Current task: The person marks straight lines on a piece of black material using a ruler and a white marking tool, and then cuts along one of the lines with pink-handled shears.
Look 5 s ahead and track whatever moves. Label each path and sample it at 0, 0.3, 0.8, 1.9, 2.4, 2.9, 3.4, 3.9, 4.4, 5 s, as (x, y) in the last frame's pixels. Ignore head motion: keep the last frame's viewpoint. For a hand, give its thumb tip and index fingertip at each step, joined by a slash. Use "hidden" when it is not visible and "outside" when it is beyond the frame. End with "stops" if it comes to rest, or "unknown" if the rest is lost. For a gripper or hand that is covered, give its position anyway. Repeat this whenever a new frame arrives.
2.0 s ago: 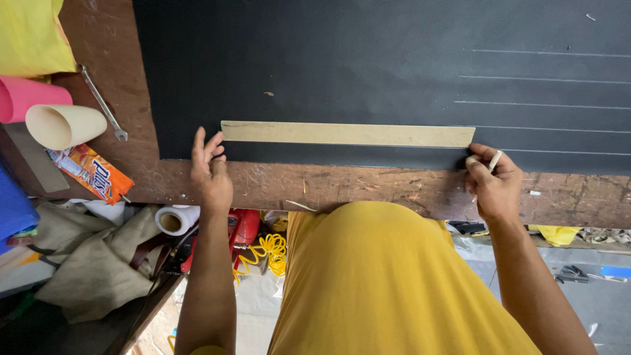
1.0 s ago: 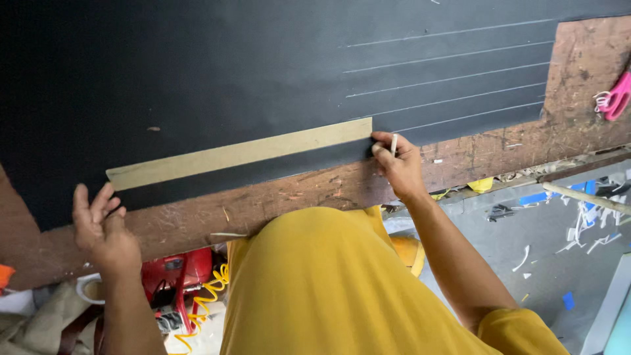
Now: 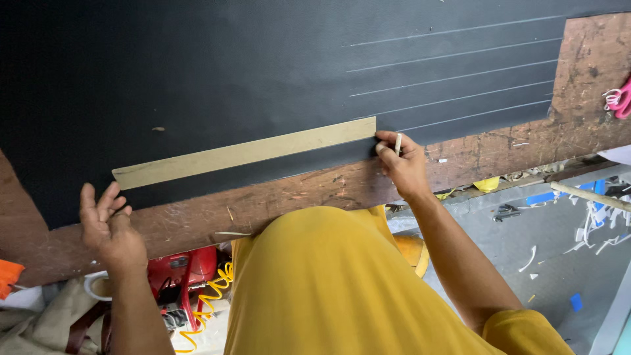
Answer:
tan cardboard ruler strip: (250, 152) (263, 147) (270, 146) (242, 146) (243, 145) (245, 149) (246, 152) (256, 145) (256, 132) (255, 130)
white marking pencil: (397, 149) (400, 146) (403, 148) (152, 127) (123, 147) (161, 147) (290, 137) (391, 130) stops
left hand: (119, 214)/(89, 190) (135, 206)/(99, 185) (137, 204)/(106, 178) (256, 183)/(234, 154) (251, 185)/(234, 154) (251, 189)/(236, 159) (243, 189)/(231, 157) (138, 185)/(105, 159) (126, 185)/(90, 153) (123, 186)/(86, 154)
right hand: (379, 146)/(377, 136) (382, 143)/(381, 133) (386, 144)/(384, 133) (145, 130)/(148, 129) (115, 148)/(125, 148) (162, 148)/(162, 139) (540, 111)/(539, 102) (371, 130)/(378, 124) (376, 131)/(379, 110) (377, 133)/(377, 109)

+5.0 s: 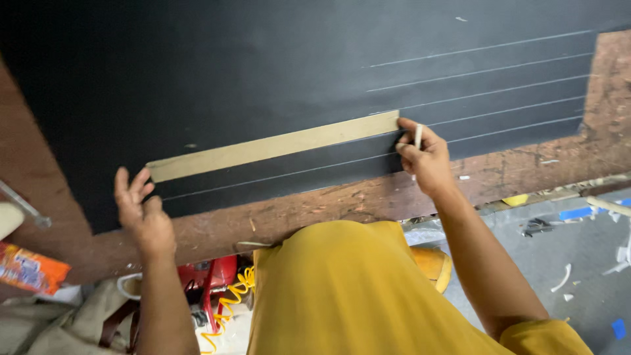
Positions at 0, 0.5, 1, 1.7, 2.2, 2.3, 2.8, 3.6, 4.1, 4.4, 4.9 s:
tan cardboard ruler strip: (278, 145) (287, 140) (286, 140) (287, 139) (277, 146) (275, 146) (272, 146) (274, 146) (261, 147) stops
white marking pencil: (417, 145) (420, 142) (419, 144) (419, 144) (420, 146) (418, 146) (416, 145) (421, 141) (218, 114) (154, 141) (143, 147)
left hand: (154, 200)/(122, 171) (155, 198)/(123, 165) (157, 199)/(122, 163) (158, 199)/(126, 164) (161, 202)/(127, 169) (159, 202)/(126, 169) (154, 200)/(123, 169) (158, 200)/(124, 173) (270, 183)/(254, 154) stops
right hand: (400, 147)/(400, 123) (403, 144)/(402, 119) (402, 145)/(401, 122) (402, 145)/(401, 121) (404, 149)/(406, 123) (403, 147)/(404, 122) (400, 145)/(398, 122) (406, 144)/(406, 120) (210, 114)/(215, 116) (143, 145)/(152, 145) (136, 154)/(144, 154)

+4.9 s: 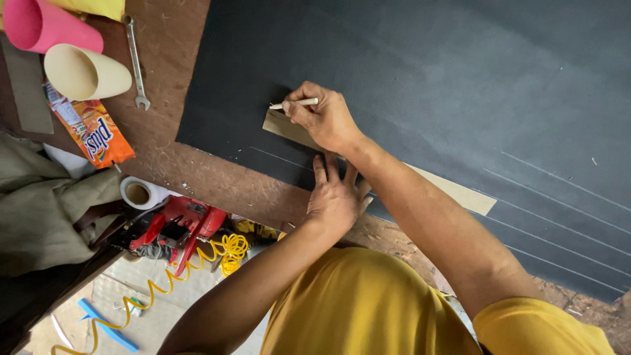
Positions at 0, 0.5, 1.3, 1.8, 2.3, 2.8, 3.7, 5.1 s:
tan cardboard ruler strip: (373, 160) (367, 161) (399, 178) (407, 166) (408, 165) (403, 163) (401, 157) (406, 159)
white marking pencil: (294, 104) (385, 148) (521, 247) (524, 244) (523, 245) (518, 241) stops
left hand: (367, 200)/(371, 165) (370, 201)/(380, 169) (298, 159)/(290, 119) (281, 145)/(276, 104) (282, 147)/(275, 105) (272, 144)/(267, 103) (277, 142)/(270, 95) (275, 146)/(271, 101)
right hand: (286, 106)/(289, 109) (381, 152)/(380, 141) (504, 233)/(512, 229) (509, 232)/(524, 215) (509, 231)/(523, 214) (506, 229)/(518, 211) stops

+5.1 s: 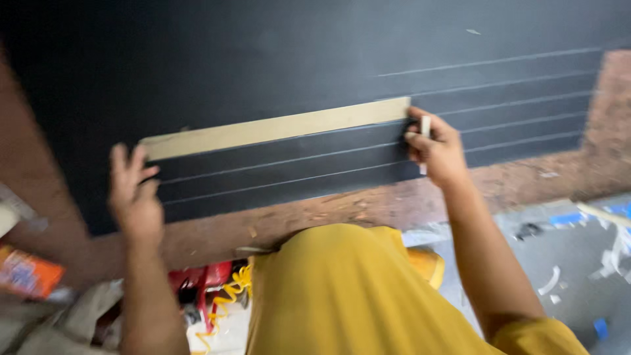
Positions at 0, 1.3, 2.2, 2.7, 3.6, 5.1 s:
tan cardboard ruler strip: (280, 127) (277, 128) (249, 129) (246, 135) (249, 138) (272, 127)
white marking pencil: (424, 140) (425, 139) (314, 57) (133, 129) hidden (416, 140)
left hand: (154, 185)/(119, 148) (152, 187)/(116, 149) (273, 182)/(261, 160) (266, 174)/(245, 139) (259, 179)/(243, 152) (145, 180)/(112, 144)
right hand: (410, 138)/(411, 111) (410, 136)/(409, 110) (314, 45)/(312, 61) (126, 131)/(135, 131) (198, 139)/(197, 124) (395, 137)/(401, 115)

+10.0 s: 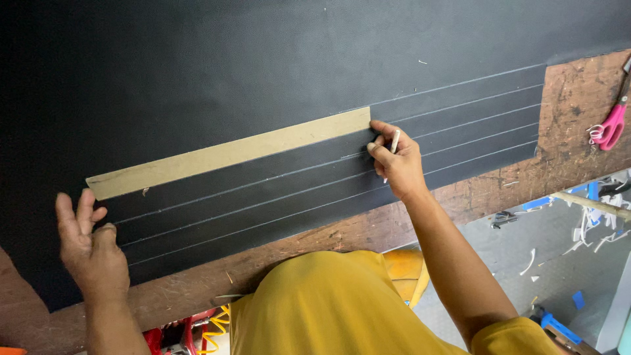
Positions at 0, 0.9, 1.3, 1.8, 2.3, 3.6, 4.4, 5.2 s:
tan cardboard ruler strip: (238, 151) (209, 150) (218, 151) (219, 148) (205, 157) (269, 225) (178, 145) (85, 223)
white marking pencil: (392, 151) (315, 68) (103, 149) (86, 159) (131, 153) (425, 185) (353, 83) (308, 164)
left hand: (107, 229)/(62, 194) (190, 195)/(172, 180) (246, 186)/(219, 155) (242, 178)/(219, 154) (228, 191)/(209, 160) outside/(411, 351) (88, 166)/(67, 154) (10, 253)/outside
right hand: (370, 146)/(372, 126) (316, 38)/(303, 61) (90, 159)/(96, 155) (73, 170)/(86, 168) (119, 170)/(121, 157) (408, 184)/(408, 195) (330, 89)/(346, 84) (286, 171)/(299, 157)

